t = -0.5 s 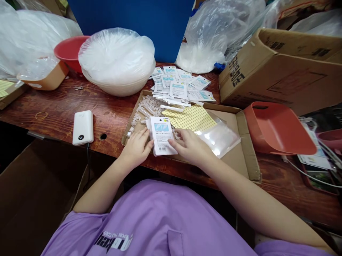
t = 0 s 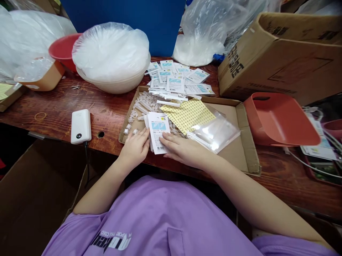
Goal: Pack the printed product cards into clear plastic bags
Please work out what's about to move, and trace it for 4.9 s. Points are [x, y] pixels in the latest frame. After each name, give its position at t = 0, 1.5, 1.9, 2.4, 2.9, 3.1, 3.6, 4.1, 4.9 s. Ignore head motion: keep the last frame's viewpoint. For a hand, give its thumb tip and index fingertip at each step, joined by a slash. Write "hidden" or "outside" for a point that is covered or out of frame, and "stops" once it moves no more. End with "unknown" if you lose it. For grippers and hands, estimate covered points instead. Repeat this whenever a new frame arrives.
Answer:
stack of printed cards: [158, 132] [165, 148] stops
printed product card: [159, 132] [243, 175] [210, 174] [200, 182] [195, 183] [194, 172] [189, 144] [175, 148] [177, 126]
clear plastic bag: hidden [226, 110] [196, 110] [178, 112] [175, 111] [176, 112] [166, 112] [159, 111] [173, 130]
left hand: [149, 140]/[151, 129] [217, 119]/[214, 116] [199, 120]/[204, 117] [178, 113]/[185, 107] [170, 113]/[178, 107] [169, 114]/[177, 108] [168, 117]/[174, 110] [157, 108]/[165, 105] [176, 134]/[177, 118]
right hand: [167, 153]/[159, 140] [246, 192]/[249, 189] [229, 191]/[224, 190] [221, 197]/[216, 198] [217, 198]/[213, 199] [215, 188]/[209, 187] [199, 167]/[193, 159] [187, 171]/[179, 165] [186, 141]/[178, 126]

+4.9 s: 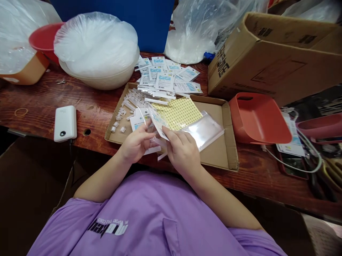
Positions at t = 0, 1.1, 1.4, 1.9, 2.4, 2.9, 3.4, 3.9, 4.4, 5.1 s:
printed product card: [159, 124] [135, 108] [133, 109] [148, 86] [148, 86] [148, 86] [148, 86] [148, 86] [148, 86] hidden
clear plastic bag: [155, 128] [133, 111] [133, 112] [148, 86] [148, 86] [148, 86] [148, 86] [148, 86] [148, 86] hidden
printed product card: hidden hidden hidden [146, 135] [148, 132] [135, 165] [148, 149] [137, 134] [131, 122] [146, 87]
clear plastic bag: hidden [149, 153] [148, 148] [101, 124] [102, 118] [120, 115] [126, 116] [126, 112] [132, 119] [147, 88]
left hand: [158, 133]/[160, 116] [143, 142]/[147, 129] [140, 139]/[145, 122] [93, 134]/[96, 125] [98, 131]/[97, 116] [111, 123]/[115, 111] [104, 120]/[119, 115] [115, 123]/[127, 119] [118, 147]/[126, 127] [133, 122]/[139, 100]
right hand: [168, 139]/[161, 124] [146, 133]/[142, 120] [151, 123]/[140, 118] [150, 113]/[150, 105] [155, 148]/[146, 143] [151, 171]/[147, 175] [160, 160]/[154, 162] [145, 154]/[133, 147] [130, 146]/[123, 133] [142, 105]/[134, 95]

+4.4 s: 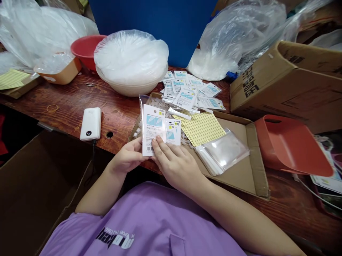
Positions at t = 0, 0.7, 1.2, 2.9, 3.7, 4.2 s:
stack of printed cards: [172, 135] [172, 135] [168, 142] [172, 131] stops
printed product card: [154, 130] [172, 97] [208, 106] stops
clear plastic bag: [153, 127] [172, 99] [208, 106] stops
printed product card: hidden [171, 146] [169, 144] [239, 175] [241, 165] [221, 146]
clear plastic bag: hidden hidden hidden hidden [223, 143] [210, 133]
left hand: [151, 155]/[158, 136] [170, 133]/[174, 111] [157, 132]/[161, 127] unknown
right hand: [160, 156]/[153, 142] [177, 116]/[169, 106] [170, 165]/[165, 146] [246, 199]/[245, 186] [242, 191]/[247, 183] [227, 174]/[224, 165]

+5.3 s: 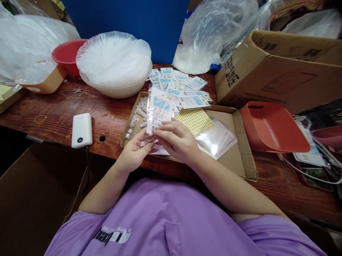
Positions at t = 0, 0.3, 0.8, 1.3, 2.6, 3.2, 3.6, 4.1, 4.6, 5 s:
stack of printed cards: [159, 148] [159, 148] [159, 148] [163, 134] [166, 124] stops
printed product card: [160, 112] [164, 89] [182, 94] stops
clear plastic bag: [159, 114] [163, 91] [182, 94] stops
printed product card: hidden [160, 138] [160, 136] [164, 132] [226, 170] [216, 168] [215, 170] [213, 174] [218, 173] [212, 175]
clear plastic bag: hidden hidden hidden hidden [218, 134] [221, 130] [213, 128] [210, 125] [205, 120] [198, 118]
left hand: [156, 143]/[154, 123] [164, 116]/[164, 99] [147, 126]/[148, 130] [157, 133]/[152, 139] [216, 138]/[204, 127] [212, 124]/[202, 128] [210, 129]/[208, 127] [204, 124]/[207, 123] [198, 124]/[202, 121] [194, 121]/[200, 119]
right hand: [157, 139]/[153, 132] [162, 110]/[159, 99] [160, 154]/[157, 134] [165, 152]/[159, 133] [238, 192]/[236, 185] [225, 188]/[223, 183] [225, 192]/[222, 187] [225, 195]/[222, 192] [232, 192]/[230, 190] [230, 197]/[226, 195]

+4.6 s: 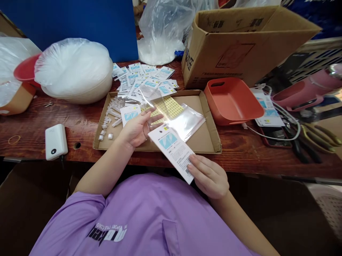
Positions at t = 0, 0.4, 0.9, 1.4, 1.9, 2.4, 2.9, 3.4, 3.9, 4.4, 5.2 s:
printed product card: [174, 153] [167, 156] [164, 145] [150, 129] [129, 127] [124, 127] [120, 124] [114, 92] [127, 83] stops
clear plastic bag: [158, 109] [150, 108] [143, 111] [140, 105] [121, 118] [122, 123] [120, 126] [115, 93] [127, 83] stops
clear plastic bag: hidden hidden hidden hidden hidden hidden [131, 159] [121, 151] [95, 138] [99, 136] [98, 134]
left hand: [152, 113]/[156, 110] [145, 111]/[154, 109] [142, 120]/[149, 114] [148, 127]/[153, 122] [127, 151]/[135, 135] [127, 137]/[131, 130] [124, 149]/[133, 137] [114, 144]/[119, 134] [92, 144]/[94, 135] [101, 142]/[101, 130] [98, 139]/[101, 130]
right hand: [190, 167]/[185, 166] [186, 172]/[180, 171] [183, 162]/[175, 160] [166, 152]/[155, 145] [143, 149]/[133, 139] [135, 151]/[126, 143] [131, 136]/[129, 122] [133, 104]/[123, 99] [132, 124]/[129, 113] [143, 144]/[137, 137] [142, 146]/[135, 133]

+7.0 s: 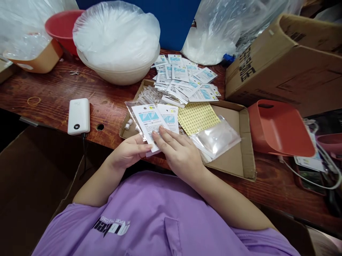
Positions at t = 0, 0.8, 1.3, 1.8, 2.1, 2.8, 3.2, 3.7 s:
printed product card: [152, 128] [157, 115] [173, 77] [191, 89] stops
clear plastic bag: [145, 124] [157, 118] [173, 81] [191, 89] stops
printed product card: [169, 121] [169, 121] [169, 121] [169, 126] [170, 127] [176, 131] [186, 132] [236, 167]
left hand: [153, 145]/[162, 131] [151, 153]/[162, 138] [172, 112]/[184, 90] [155, 123]/[158, 113] [152, 124]/[157, 113] [154, 122]/[157, 111] [154, 123]/[158, 111] [215, 139]/[207, 127]
right hand: [163, 146]/[153, 134] [154, 145]/[156, 126] [179, 98]/[170, 87] [170, 147]/[164, 125] [171, 146]/[165, 133] [176, 149]/[172, 130] [193, 147]/[182, 137] [236, 188]/[244, 186]

